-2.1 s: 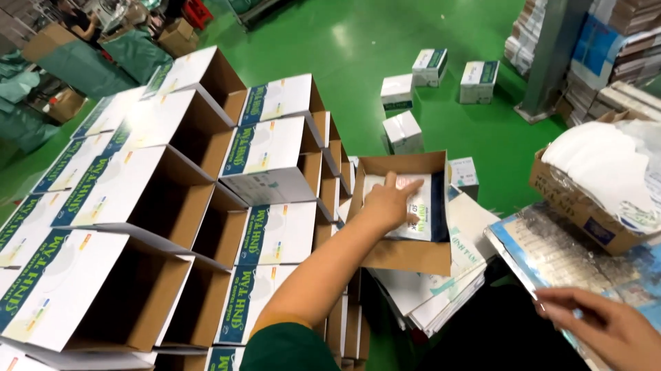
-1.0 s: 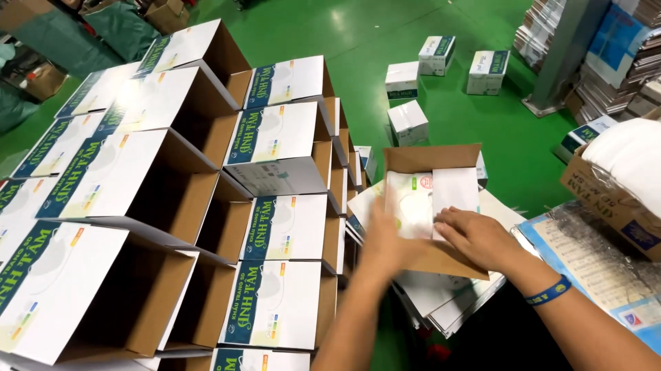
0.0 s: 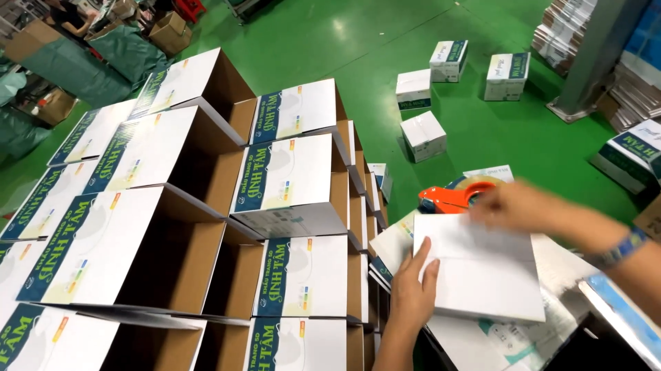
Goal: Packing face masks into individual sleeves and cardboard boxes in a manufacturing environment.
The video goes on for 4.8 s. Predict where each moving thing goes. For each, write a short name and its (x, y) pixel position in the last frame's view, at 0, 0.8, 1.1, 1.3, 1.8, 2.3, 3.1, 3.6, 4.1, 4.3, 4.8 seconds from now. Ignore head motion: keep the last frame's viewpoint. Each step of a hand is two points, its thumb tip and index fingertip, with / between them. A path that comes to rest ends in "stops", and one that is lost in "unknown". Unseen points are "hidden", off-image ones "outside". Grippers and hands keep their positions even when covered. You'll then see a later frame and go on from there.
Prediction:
white printed cardboard box: (477, 266) (478, 263) (478, 275) (477, 277) (477, 277) (487, 268) (476, 284) (473, 269) (475, 270) (466, 271) (479, 276)
orange tape dispenser: (460, 196) (528, 182) (500, 237) (497, 241) (500, 242) (490, 248) (518, 248) (580, 268) (636, 286) (641, 288) (456, 188)
left hand: (435, 262)/(426, 238) (438, 260)/(428, 234) (422, 239)/(413, 219) (429, 224)/(444, 230) (385, 235)/(395, 238) (421, 247)/(406, 242) (413, 258)/(390, 227) (408, 261)/(387, 232) (415, 260)/(398, 229) (415, 265)/(399, 234) (420, 268)/(408, 236)
right hand: (472, 226)/(475, 219) (545, 158)/(554, 171) (529, 222)/(545, 219) (527, 221)/(538, 222) (519, 226)/(547, 221) (497, 234)/(540, 229) (526, 236)/(557, 229) unknown

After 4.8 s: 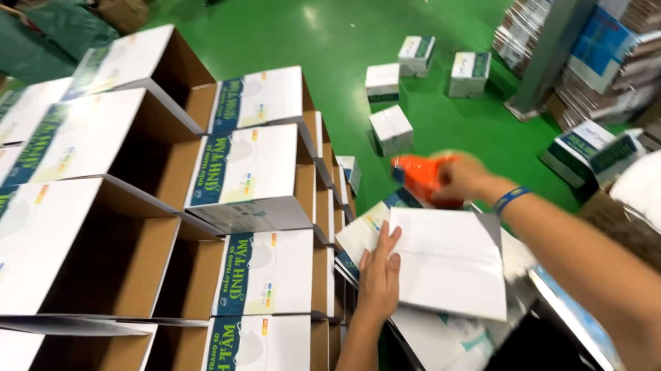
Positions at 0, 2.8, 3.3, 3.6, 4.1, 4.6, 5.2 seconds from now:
white printed cardboard box: (447, 262) (360, 134) stops
white printed cardboard box: (251, 177) (467, 350) (412, 274) (428, 303) (457, 310) stops
orange tape dispenser: (429, 178) (455, 221) stops
left hand: (394, 255)/(383, 224) outside (453, 330)/(434, 319) (485, 342)/(478, 309) outside outside outside
right hand: (436, 196)/(445, 184) (445, 296)/(439, 234) unknown

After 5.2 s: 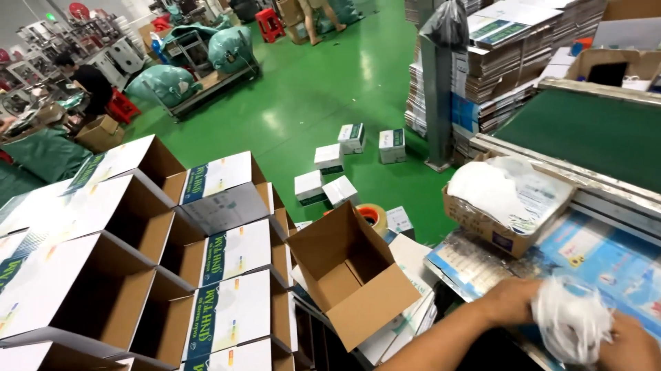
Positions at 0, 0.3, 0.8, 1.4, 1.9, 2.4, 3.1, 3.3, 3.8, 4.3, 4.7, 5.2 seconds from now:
stack of white face masks: (570, 319) (559, 343) (604, 334) outside outside outside outside hidden hidden hidden hidden hidden
white and navy mask pouch: outside outside outside outside outside outside outside outside outside (586, 319) (564, 286) (564, 286)
left hand: (551, 321)/(556, 290) (547, 326)/(551, 313) (555, 330)/(562, 279) outside outside outside outside outside outside (621, 276)/(623, 262) (650, 180)/(620, 166) outside
right hand: (569, 335)/(576, 310) (584, 344)/(586, 326) (579, 369)/(579, 347) outside outside outside outside outside outside outside outside outside

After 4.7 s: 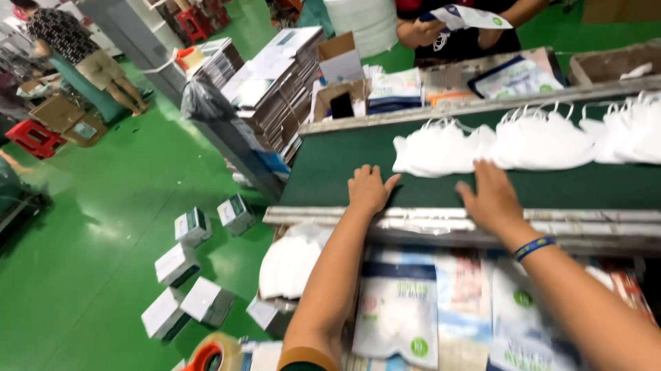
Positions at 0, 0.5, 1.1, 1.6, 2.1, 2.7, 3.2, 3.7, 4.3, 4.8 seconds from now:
stack of white face masks: (442, 150) (430, 143) outside outside outside outside outside outside outside outside
white and navy mask pouch: (537, 319) (537, 319) (537, 319) (537, 319) (537, 319) (559, 349) (550, 339) (560, 358) outside outside
left hand: (400, 174)/(380, 169) (426, 160)/(400, 144) (349, 340)/(342, 314) outside outside outside outside outside outside outside
right hand: (457, 184)/(473, 160) (452, 189)/(467, 167) (485, 144)/(481, 141) outside outside outside outside outside outside outside

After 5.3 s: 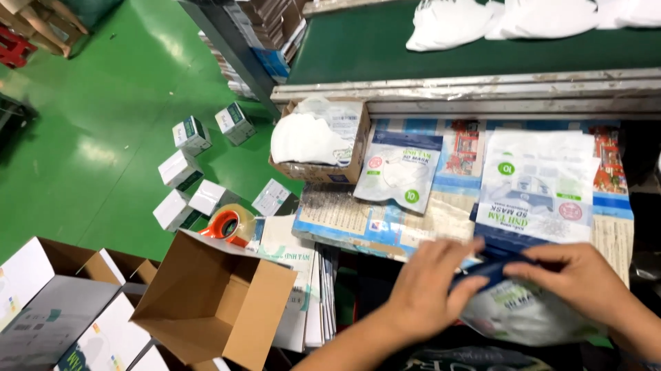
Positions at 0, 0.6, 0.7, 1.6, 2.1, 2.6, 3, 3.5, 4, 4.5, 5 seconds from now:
white and navy mask pouch: (522, 299) (431, 175) (415, 165) (404, 152) stops
stack of white face masks: (451, 25) (451, 25) (451, 25) outside (422, 116) (389, 209) (409, 205) (387, 197) (385, 236) (391, 267) (502, 303)
left hand: (485, 289)/(484, 256) (435, 175)/(424, 144) (437, 197)/(430, 163) (458, 39)/(433, 26) (410, 191)/(399, 135) (391, 218)/(389, 181) (323, 125)/(319, 114) (396, 190)/(395, 187) (399, 236)/(396, 201) (387, 252)/(399, 243) (506, 309)/(511, 290)
right hand: (513, 275)/(511, 272) (459, 150)/(461, 162) (446, 156)/(446, 160) (445, 74)/(469, 52) (447, 192)/(437, 178) (431, 227)/(430, 205) (446, 214)/(443, 200) (463, 192)/(444, 183) (421, 238)/(416, 210) (503, 243)/(501, 233) (534, 240)/(536, 231)

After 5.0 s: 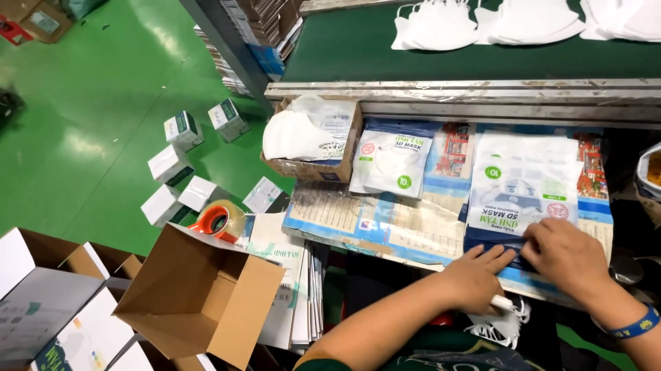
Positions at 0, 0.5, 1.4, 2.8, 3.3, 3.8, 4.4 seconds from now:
stack of white face masks: (498, 319) (518, 290) (512, 259) hidden hidden hidden hidden
white and navy mask pouch: (522, 196) (523, 188) (503, 256) (406, 149) (391, 161) stops
stack of white face masks: (436, 27) (436, 27) (436, 27) (436, 27) (436, 27) (430, 68) (389, 244)
left hand: (497, 318)/(502, 298) (489, 269)/(504, 256) (480, 261)/(497, 258) (393, 112)/(385, 101) (403, 54)/(382, 54) (419, 90)/(406, 67) (380, 243)/(375, 223)
right hand: (526, 247)/(529, 238) (534, 235)/(519, 224) (466, 297)/(450, 260) (436, 117)/(449, 119) (422, 77)/(455, 47) (449, 93)/(455, 75) (397, 249)/(404, 227)

